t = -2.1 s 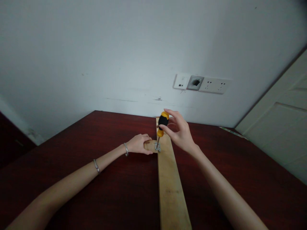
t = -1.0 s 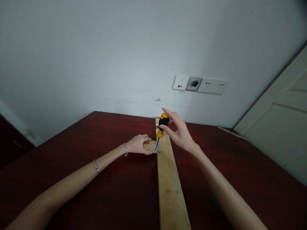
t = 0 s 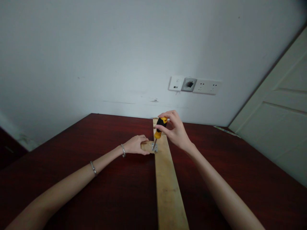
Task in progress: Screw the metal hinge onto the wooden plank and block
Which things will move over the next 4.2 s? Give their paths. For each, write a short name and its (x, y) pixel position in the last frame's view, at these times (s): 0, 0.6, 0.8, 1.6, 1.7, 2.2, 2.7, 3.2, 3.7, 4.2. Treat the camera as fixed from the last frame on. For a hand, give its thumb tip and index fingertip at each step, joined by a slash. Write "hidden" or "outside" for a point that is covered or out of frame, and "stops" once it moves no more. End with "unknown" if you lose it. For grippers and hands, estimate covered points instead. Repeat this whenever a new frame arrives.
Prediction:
yellow and black screwdriver: (159, 130) (158, 131) (158, 131) (158, 131) (158, 131) (158, 129) (181, 124) (179, 138) (174, 144) hidden
left hand: (148, 154)/(150, 144) (149, 154)/(150, 143) (148, 154)/(150, 143) (148, 154)/(150, 143) (149, 154)/(150, 143) (149, 154)/(150, 144) (149, 157)/(150, 145) (152, 142)/(152, 135) (160, 131)/(153, 132) (158, 128)/(155, 134)
right hand: (158, 125)/(158, 117) (161, 125)/(156, 114) (161, 126)/(157, 117) (158, 131)/(154, 118) (159, 131)/(153, 117) (158, 129)/(157, 116) (180, 109)/(179, 110) (173, 121)/(172, 125) (166, 130)/(165, 130) unknown

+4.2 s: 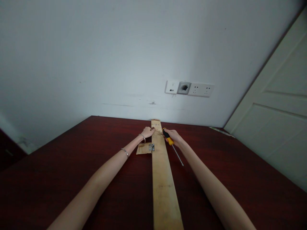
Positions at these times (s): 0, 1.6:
long wooden plank: (162, 176) (162, 164)
left hand: (156, 129)/(152, 135) (157, 126)/(158, 124)

